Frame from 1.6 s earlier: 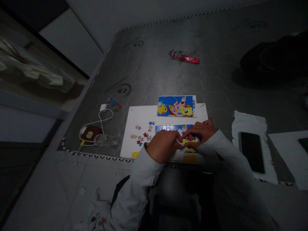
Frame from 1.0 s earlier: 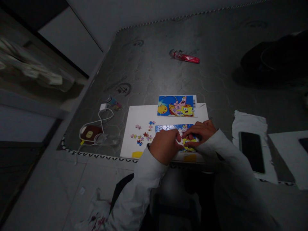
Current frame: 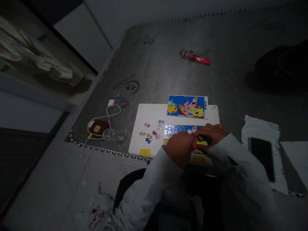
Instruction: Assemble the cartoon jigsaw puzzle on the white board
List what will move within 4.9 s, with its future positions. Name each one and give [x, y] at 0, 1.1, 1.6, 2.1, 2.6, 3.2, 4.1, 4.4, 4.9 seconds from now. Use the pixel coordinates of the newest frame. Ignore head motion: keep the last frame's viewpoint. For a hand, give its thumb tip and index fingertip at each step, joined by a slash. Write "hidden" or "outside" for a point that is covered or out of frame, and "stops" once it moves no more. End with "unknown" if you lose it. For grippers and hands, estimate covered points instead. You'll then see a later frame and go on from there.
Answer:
left hand: [192, 144]/[193, 147] [148, 142]/[144, 140] [145, 144]/[144, 142] [147, 137]/[148, 133] [150, 133]/[155, 132] [150, 132]/[153, 128] [156, 123]/[157, 120] [158, 124]/[159, 121] [156, 139]/[158, 137]

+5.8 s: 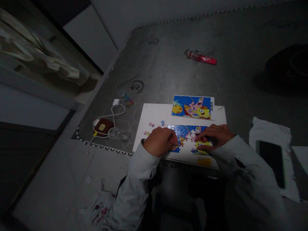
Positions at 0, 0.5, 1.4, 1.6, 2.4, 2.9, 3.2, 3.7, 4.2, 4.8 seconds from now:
pale pink jigsaw piece: hidden hidden [187, 136] [188, 136] hidden hidden [194, 139] [194, 137] [195, 136] [195, 139]
left hand: [174, 142]/[175, 144] [172, 142]/[174, 144] [183, 134]/[185, 135] [184, 134]/[187, 134] [183, 146]/[187, 149] [186, 141]/[190, 143] [191, 137]/[196, 137] [191, 139]/[193, 137] [192, 136]/[197, 134] [193, 140]/[193, 139]
right hand: [197, 145]/[195, 140] [197, 145]/[195, 140] [189, 136]/[189, 133] [189, 136]/[189, 134] [195, 141]/[195, 139] [194, 141]/[195, 140] [193, 139]/[195, 142] [196, 136]/[196, 137] [194, 136]/[197, 138] [193, 140]/[196, 141]

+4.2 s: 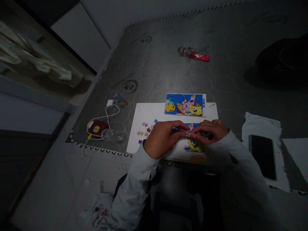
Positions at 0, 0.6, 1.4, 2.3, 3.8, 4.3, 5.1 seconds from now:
pink patterned jigsaw piece: [148, 136] [148, 136] [148, 136] hidden [188, 138] stops
left hand: [185, 134]/[189, 131] [185, 137]/[186, 137] [185, 141]/[187, 139] [154, 143]/[153, 140] [185, 142]/[188, 143] [185, 141]/[185, 141] [187, 138]/[187, 134]
right hand: [187, 134]/[190, 136] [187, 138]/[190, 139] [191, 142]/[193, 139] [190, 141]/[192, 139] [191, 142]/[190, 139] [191, 142]/[190, 139] [188, 138]/[190, 136]

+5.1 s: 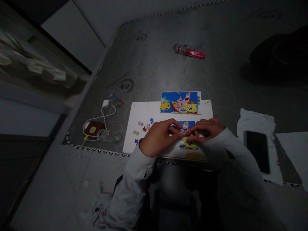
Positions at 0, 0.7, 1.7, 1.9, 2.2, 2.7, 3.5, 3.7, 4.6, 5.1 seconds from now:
pink patterned jigsaw piece: [184, 135] [182, 142] hidden hidden hidden hidden hidden hidden hidden hidden
left hand: [183, 136]/[182, 132] [181, 149]/[178, 141] [179, 148]/[179, 138] [181, 147]/[179, 139] [180, 147]/[179, 140] [179, 148]/[179, 146] [184, 145]/[183, 141] [188, 139]/[184, 134] [180, 125]/[183, 124] [180, 132]/[181, 133]
right hand: [184, 136]/[186, 134] [183, 137]/[188, 139] [183, 137]/[187, 138] [182, 138]/[186, 137] [182, 137]/[186, 137] [182, 138]/[184, 139] [192, 129]/[196, 129] [190, 125]/[194, 127] [185, 128]/[187, 129] [188, 135]/[188, 134]

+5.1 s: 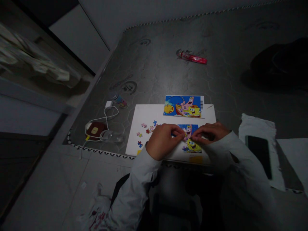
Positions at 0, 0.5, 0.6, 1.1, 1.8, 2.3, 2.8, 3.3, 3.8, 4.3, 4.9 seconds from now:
pink and purple jigsaw piece: [186, 135] [186, 138] [186, 139] [185, 138] hidden hidden hidden [184, 142] [182, 141] [177, 142] [171, 143]
left hand: [183, 135]/[185, 136] [182, 141]/[182, 137] [182, 141]/[182, 137] [181, 142]/[182, 138] [185, 147]/[182, 139] [194, 145]/[178, 145] [185, 146]/[179, 142] [183, 144]/[180, 143] [181, 143]/[179, 142] [184, 141]/[182, 144] [171, 143]/[170, 144]
right hand: [190, 138]/[191, 137] [188, 143]/[191, 140] [189, 143]/[192, 140] [189, 143]/[191, 140] [187, 144]/[191, 140] [187, 142]/[190, 140] [189, 143]/[189, 140] [186, 141]/[187, 139] [183, 137]/[182, 137] stops

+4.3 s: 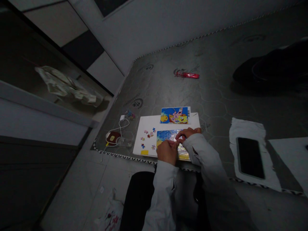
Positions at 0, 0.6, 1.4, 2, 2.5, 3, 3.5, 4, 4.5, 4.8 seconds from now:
pink and purple jigsaw piece: [171, 143] [165, 144] [164, 147] [159, 150] [159, 152] [160, 142] [161, 141] [157, 145] hidden hidden
yellow and pink jigsaw piece: [142, 139] [142, 139] [142, 139] [142, 139] [142, 139] hidden hidden hidden [145, 140] [148, 145]
left hand: [177, 143]/[175, 146] [165, 144]/[164, 145] [162, 146]/[164, 147] [158, 148]/[158, 154] [157, 155]/[158, 149] [160, 145]/[159, 140] [160, 146]/[157, 142] [154, 150]/[152, 145] [145, 145]/[141, 141] [147, 149]/[145, 145]
right hand: [178, 140]/[177, 140] [177, 140]/[177, 140] [173, 141]/[173, 139] [160, 150]/[161, 146] [158, 156]/[159, 152] [162, 142]/[161, 139] [165, 140]/[161, 138] [164, 142]/[161, 142] [160, 138]/[162, 139] [155, 143]/[154, 140]

